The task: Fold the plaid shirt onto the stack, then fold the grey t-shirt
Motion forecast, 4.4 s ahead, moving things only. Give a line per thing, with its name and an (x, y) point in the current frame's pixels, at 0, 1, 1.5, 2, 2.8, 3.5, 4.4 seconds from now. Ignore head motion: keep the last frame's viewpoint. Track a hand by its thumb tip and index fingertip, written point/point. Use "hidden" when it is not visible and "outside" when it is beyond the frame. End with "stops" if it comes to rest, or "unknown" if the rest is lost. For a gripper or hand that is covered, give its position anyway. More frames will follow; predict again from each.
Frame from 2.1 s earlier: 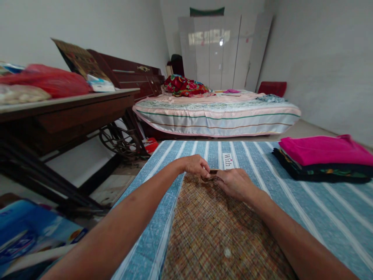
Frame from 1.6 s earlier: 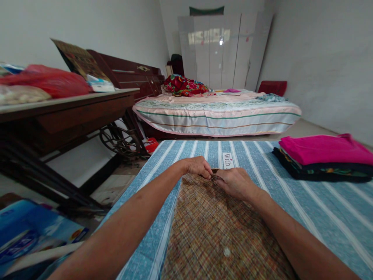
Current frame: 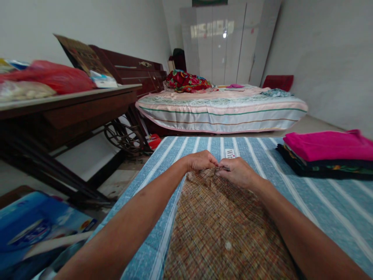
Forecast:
left hand: (217, 172)/(218, 175) (206, 178)/(208, 172) (199, 174)/(196, 173) (198, 172)/(191, 170) (223, 191)/(223, 182) (225, 204)/(223, 184) (200, 179)/(203, 171)
right hand: (218, 173)/(220, 173) (219, 172)/(223, 174) (217, 170)/(224, 172) (217, 174)/(223, 173) (218, 173)/(220, 172) (228, 170)/(225, 167) (233, 194)/(226, 185)

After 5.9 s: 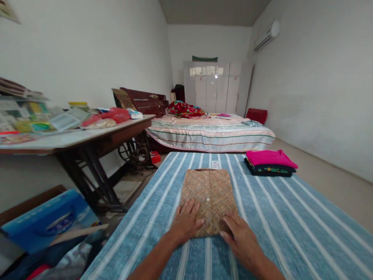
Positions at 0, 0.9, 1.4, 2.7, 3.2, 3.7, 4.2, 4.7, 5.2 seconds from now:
brown plaid shirt: (208, 201) (208, 200) (208, 201) (208, 181) stops
left hand: (202, 221)/(200, 205) (217, 200)/(217, 190) (221, 199)/(222, 189) unknown
right hand: (225, 233)/(221, 220) (231, 238)/(217, 222) (230, 231)/(222, 219) (219, 172)/(220, 180) (217, 167)/(218, 170) (222, 170)/(223, 168) (225, 171)/(228, 167) (230, 185)/(232, 174) (223, 197)/(214, 186)

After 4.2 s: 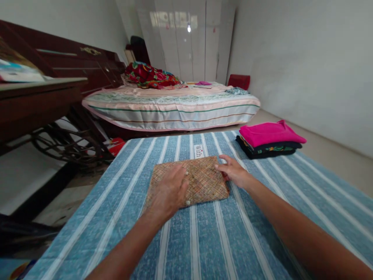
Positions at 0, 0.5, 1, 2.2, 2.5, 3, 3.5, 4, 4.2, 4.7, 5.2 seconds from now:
brown plaid shirt: (190, 184) (187, 182) (190, 185) (189, 192) outside hidden outside outside outside outside outside
left hand: (186, 181)/(186, 170) (198, 182)/(195, 170) (195, 187)/(191, 173) unknown
right hand: (215, 166)/(217, 157) (224, 187)/(224, 166) (216, 208)/(200, 193) (246, 174)/(223, 168) outside unknown

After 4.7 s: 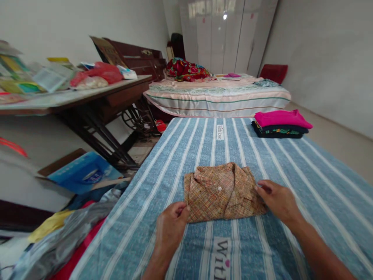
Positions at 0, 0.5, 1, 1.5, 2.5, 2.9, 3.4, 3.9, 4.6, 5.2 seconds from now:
left hand: (188, 206)/(188, 207) (185, 212)/(186, 210) (187, 209)/(185, 206) (192, 210)/(189, 212) (191, 212)/(188, 221) (192, 212)/(188, 221) (190, 212)/(188, 221) (187, 203)/(185, 209) (195, 173)/(195, 172) (195, 174)/(193, 175)
right hand: (258, 186)/(256, 185) (257, 193)/(257, 197) (257, 191)/(257, 197) (257, 191)/(257, 197) (257, 193)/(256, 195) (257, 192)/(259, 198) (256, 191)/(259, 195) (252, 189)/(255, 192) (246, 170)/(248, 176) (249, 170)/(249, 176)

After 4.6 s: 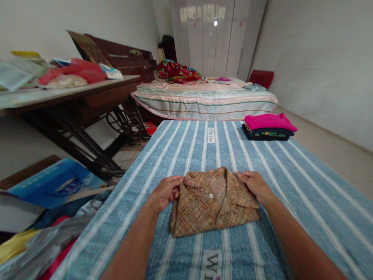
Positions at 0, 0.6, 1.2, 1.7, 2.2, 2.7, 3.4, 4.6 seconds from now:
left hand: (185, 181)/(186, 180) (184, 183)/(182, 183) (177, 183)/(177, 182) (181, 184)/(178, 187) (179, 183)/(176, 185) (182, 188)/(178, 186) (180, 196)/(177, 190) (181, 203)/(176, 193)

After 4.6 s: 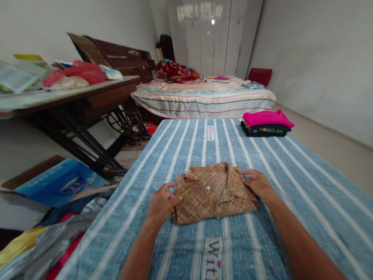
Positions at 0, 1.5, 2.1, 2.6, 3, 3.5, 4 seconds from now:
left hand: (183, 196)/(177, 188) (185, 190)/(185, 183) (198, 193)/(200, 185) (209, 201)/(213, 190) (214, 205)/(214, 189) (210, 203)/(213, 188) (211, 203)/(214, 185)

